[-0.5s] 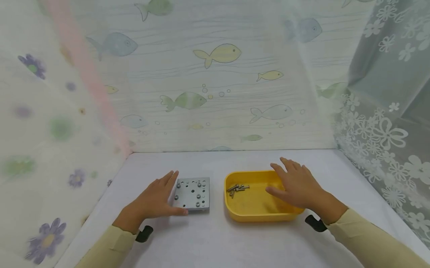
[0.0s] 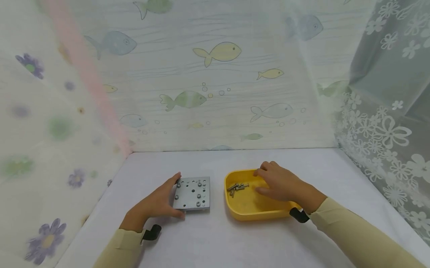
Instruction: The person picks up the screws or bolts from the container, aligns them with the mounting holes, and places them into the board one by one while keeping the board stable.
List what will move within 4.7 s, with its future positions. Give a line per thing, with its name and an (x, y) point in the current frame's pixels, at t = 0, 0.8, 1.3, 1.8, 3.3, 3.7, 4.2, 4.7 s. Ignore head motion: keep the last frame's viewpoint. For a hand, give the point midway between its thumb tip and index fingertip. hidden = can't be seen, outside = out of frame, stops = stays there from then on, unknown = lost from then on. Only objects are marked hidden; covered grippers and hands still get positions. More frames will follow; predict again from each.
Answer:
thick silver bolt: hidden hidden hidden (238, 190) (203, 183) (194, 189) (193, 192) (195, 193)
right hand: (253, 183) (238, 185) (235, 187) (236, 192) (202, 180) (193, 185) (191, 187) (192, 190)

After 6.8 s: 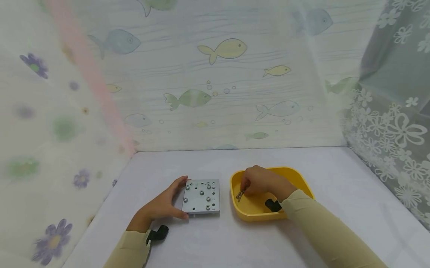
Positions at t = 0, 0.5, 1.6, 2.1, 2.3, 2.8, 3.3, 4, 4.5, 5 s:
silver bolt: (243, 191) (243, 189) (224, 188) (214, 201) stops
right hand: (241, 193) (242, 189) (223, 188) (211, 199) (210, 201) (211, 202) (211, 204) (224, 189) (247, 179) (252, 185)

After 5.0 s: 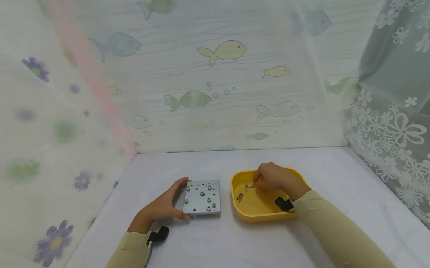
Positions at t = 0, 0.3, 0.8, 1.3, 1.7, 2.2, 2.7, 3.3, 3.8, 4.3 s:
long thin silver screw: (252, 187) (252, 187) (252, 187) (252, 182) (251, 176) (234, 170) (214, 183) (196, 204) (194, 208) (192, 207)
right hand: (253, 185) (253, 188) (254, 187) (253, 182) (249, 175) (233, 169) (212, 181) (193, 202) (190, 207) (191, 208)

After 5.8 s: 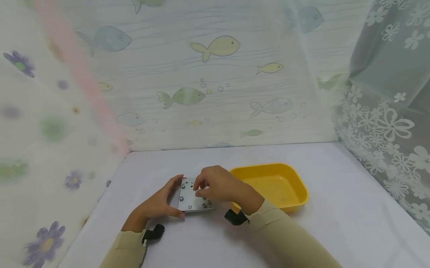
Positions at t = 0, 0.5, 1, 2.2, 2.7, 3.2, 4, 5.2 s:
small silver screw: hidden (235, 193) (235, 193) (235, 194) (236, 193) (236, 184) (223, 171) (190, 183)
right hand: (194, 194) (216, 180) (231, 181) (235, 192) (237, 190) (236, 182) (221, 167) (187, 180)

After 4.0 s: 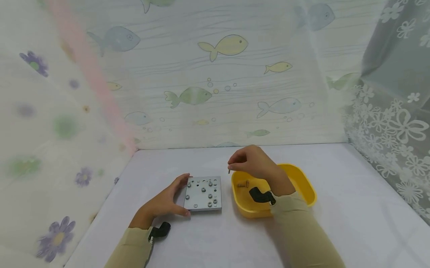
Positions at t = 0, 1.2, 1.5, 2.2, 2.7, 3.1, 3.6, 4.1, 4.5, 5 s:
small silver screw: (229, 170) (196, 181) (196, 183) stops
right hand: (227, 167) (193, 179) (193, 181) (195, 183) (194, 184) (194, 176) (207, 168) (234, 174) (239, 183) (236, 188)

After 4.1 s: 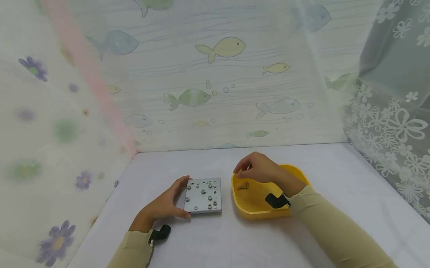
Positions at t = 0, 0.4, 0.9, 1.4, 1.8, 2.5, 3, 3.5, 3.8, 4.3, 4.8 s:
short silver bolt: (241, 188) (241, 188) (239, 186) (240, 187) (240, 188) (237, 179) (218, 181) (213, 188) (214, 190) stops
right hand: (233, 175) (239, 185) (236, 189) (237, 190) (238, 189) (234, 179) (216, 180) (210, 187) (210, 189) (213, 189) (213, 192)

